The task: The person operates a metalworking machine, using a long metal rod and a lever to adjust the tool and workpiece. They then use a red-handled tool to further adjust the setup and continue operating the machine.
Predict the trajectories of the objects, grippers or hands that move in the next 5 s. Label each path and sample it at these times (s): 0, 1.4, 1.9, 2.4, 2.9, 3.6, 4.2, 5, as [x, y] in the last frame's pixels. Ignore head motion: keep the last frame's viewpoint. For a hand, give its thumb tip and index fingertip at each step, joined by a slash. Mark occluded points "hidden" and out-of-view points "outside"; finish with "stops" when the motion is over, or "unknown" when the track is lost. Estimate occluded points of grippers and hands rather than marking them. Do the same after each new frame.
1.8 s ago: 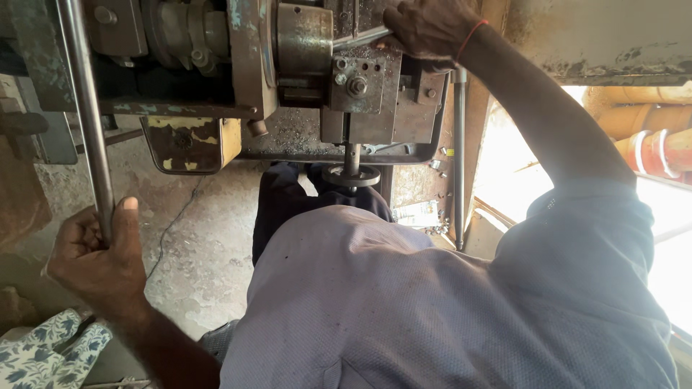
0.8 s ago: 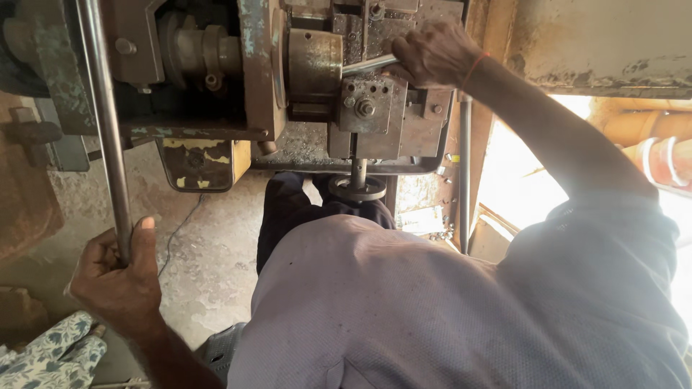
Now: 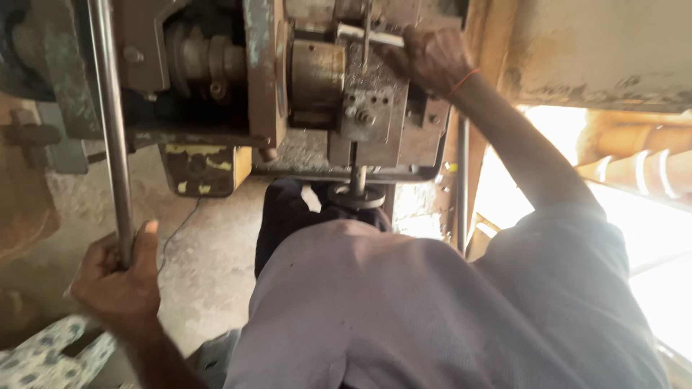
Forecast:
long steel lever: [114, 130] [119, 129] [118, 127] [121, 131] [115, 128] [113, 132] [110, 136] [159, 184]
short shiny metal rod: [378, 37] [379, 70] [382, 69] [383, 42] [384, 29] [470, 126] [419, 201] hidden
left hand: [149, 230]/[135, 243] [152, 229]/[141, 242] [152, 231]/[142, 242] [155, 232]/[146, 241] [156, 231]/[143, 246] [155, 232]/[144, 241] [153, 244]/[143, 247] [203, 244]/[197, 243]
right hand: [386, 54]/[418, 53] [381, 83]/[408, 69] [389, 82]/[419, 67] [388, 69]/[395, 53] [392, 43]/[425, 44] [434, 131]/[435, 146] [408, 210]/[407, 219] [410, 162]/[419, 162]

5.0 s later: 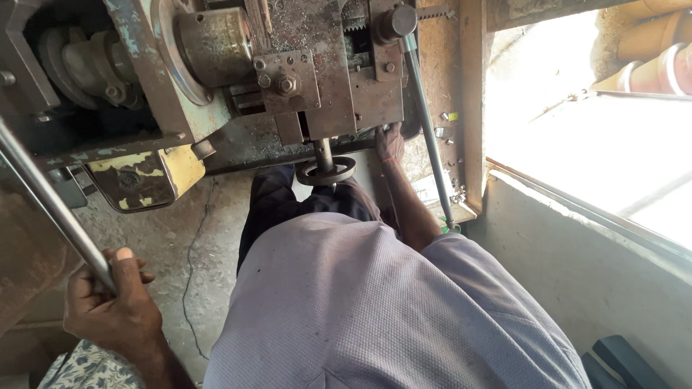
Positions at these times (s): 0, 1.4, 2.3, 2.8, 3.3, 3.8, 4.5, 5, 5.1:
long steel lever: [52, 205] [43, 194] [23, 200] [54, 225] [21, 205] [8, 207] [4, 209] outside outside
feed lever with round hub: [426, 124] [425, 96] [461, 71] [424, 87] [426, 111] [424, 111] [425, 107] stops
left hand: [124, 256]/[119, 256] [114, 249]/[98, 248] [83, 252]/[71, 256] [91, 259]/[80, 263] [76, 254]/[67, 261] [21, 287]/[20, 287] outside outside outside
right hand: [379, 122]/[392, 119] [404, 160]/[433, 155] [472, 115]/[489, 138] [410, 148]/[411, 162] [414, 158]/[409, 163] [412, 154]/[407, 159] [415, 151]/[419, 153] [410, 148]/[411, 149] [414, 148]/[414, 148]

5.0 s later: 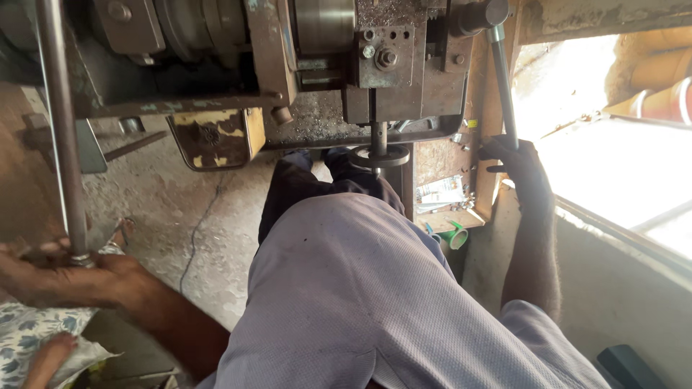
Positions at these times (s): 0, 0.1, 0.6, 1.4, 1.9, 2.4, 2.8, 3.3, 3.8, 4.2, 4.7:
long steel lever: [63, 128] [61, 118] [62, 76] [59, 71] [71, 99] [66, 137] [67, 144] [69, 140] [78, 103] [78, 164] [42, 233]
feed lever with round hub: [506, 99] [506, 99] [510, 101] [503, 96] [505, 100] [506, 114] [506, 111] [506, 110] [502, 107] [496, 103] [486, 123]
left hand: [43, 250]/[6, 243] [79, 241]/[5, 251] [68, 233]/[52, 237] [83, 210]/[23, 212] [103, 202]/[54, 182] [98, 227]/[63, 207] [104, 233]/[67, 213] [119, 233]/[76, 208] [113, 186]/[61, 169] [107, 227]/[33, 236] outside/[25, 271]
right hand: [490, 140]/[484, 142] [492, 140]/[486, 141] [500, 144]/[494, 140] [492, 140]/[498, 146] [487, 138]/[491, 148] [484, 148]/[488, 156] [483, 145]/[485, 153] [483, 144]/[489, 150] [487, 148]/[489, 149] [482, 149]/[487, 155] [476, 141]/[481, 147]

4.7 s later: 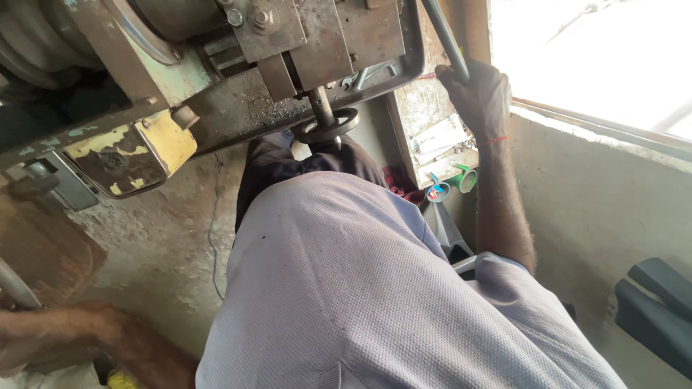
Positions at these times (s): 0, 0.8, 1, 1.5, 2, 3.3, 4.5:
long steel lever: [15, 285] outside outside outside [12, 214] outside outside
feed lever with round hub: [449, 43] [446, 13] [446, 10] [451, 5] stops
left hand: outside/[15, 321] outside outside [3, 317]/outside [35, 304]/[19, 292] [8, 316]/[6, 298] [9, 308]/outside
right hand: [441, 70]/[452, 76] [448, 62]/[467, 75] [451, 63]/[470, 73] [453, 65]/[470, 77] [450, 56]/[467, 64] [452, 60]/[468, 76] [457, 58]/[470, 71]

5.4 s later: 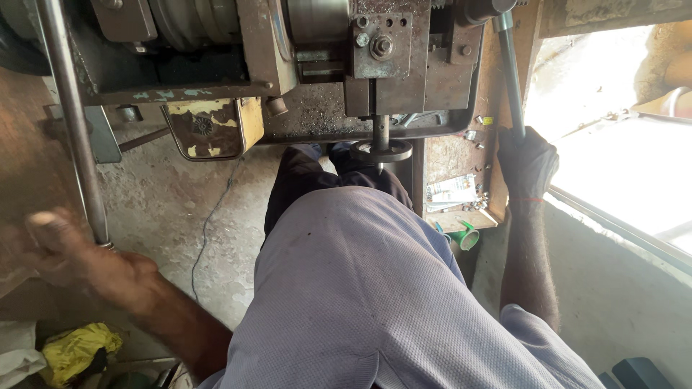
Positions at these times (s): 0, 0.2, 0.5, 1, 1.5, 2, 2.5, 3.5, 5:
long steel lever: [75, 121] [76, 121] [76, 122] [74, 121] [73, 118] [58, 128] [72, 123] [55, 103] [27, 56]
feed lever with round hub: [514, 86] [516, 87] [515, 87] [516, 87] [514, 88] [503, 82] [523, 104] stops
left hand: [61, 229]/[24, 231] [49, 226]/[45, 206] [57, 230]/[52, 209] [75, 230]/[53, 219] [50, 231]/[27, 217] [39, 240]/[22, 226] [50, 225]/[35, 214] [28, 226]/[7, 209] outside
right hand: [507, 129]/[514, 145] [505, 129]/[515, 146] [507, 128]/[516, 145] [507, 128]/[516, 145] [508, 126]/[515, 140] [499, 123]/[506, 136] [414, 172]/[420, 171] [379, 162]/[372, 157] [359, 163]/[353, 159]

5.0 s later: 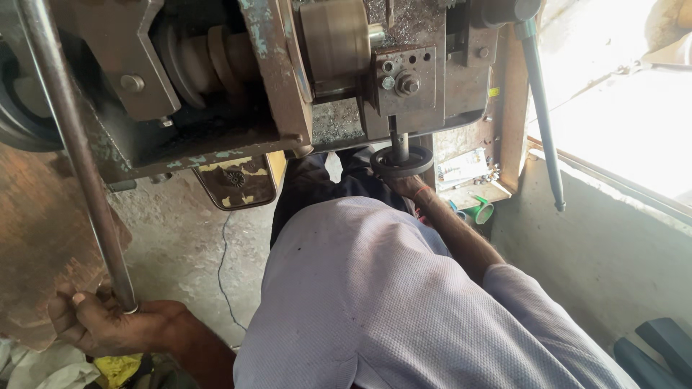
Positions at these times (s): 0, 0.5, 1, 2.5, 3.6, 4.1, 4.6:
long steel lever: [81, 160] [69, 149] [45, 161] [38, 186] [48, 178] [36, 164] [36, 161]
metal handwheel: [401, 161] [402, 161] [406, 156] [402, 151] [409, 146] [410, 149] [412, 142]
left hand: [91, 311]/[87, 287] [59, 307]/[43, 295] outside [4, 332]/[0, 310] [6, 323]/[3, 302] outside outside/[21, 296]
right hand: [379, 172]/[372, 168] [377, 173]/[371, 168] [366, 167]/[367, 169] [366, 172]/[367, 177] [418, 170]/[415, 180] [387, 166]/[387, 157] [429, 156]/[404, 171]

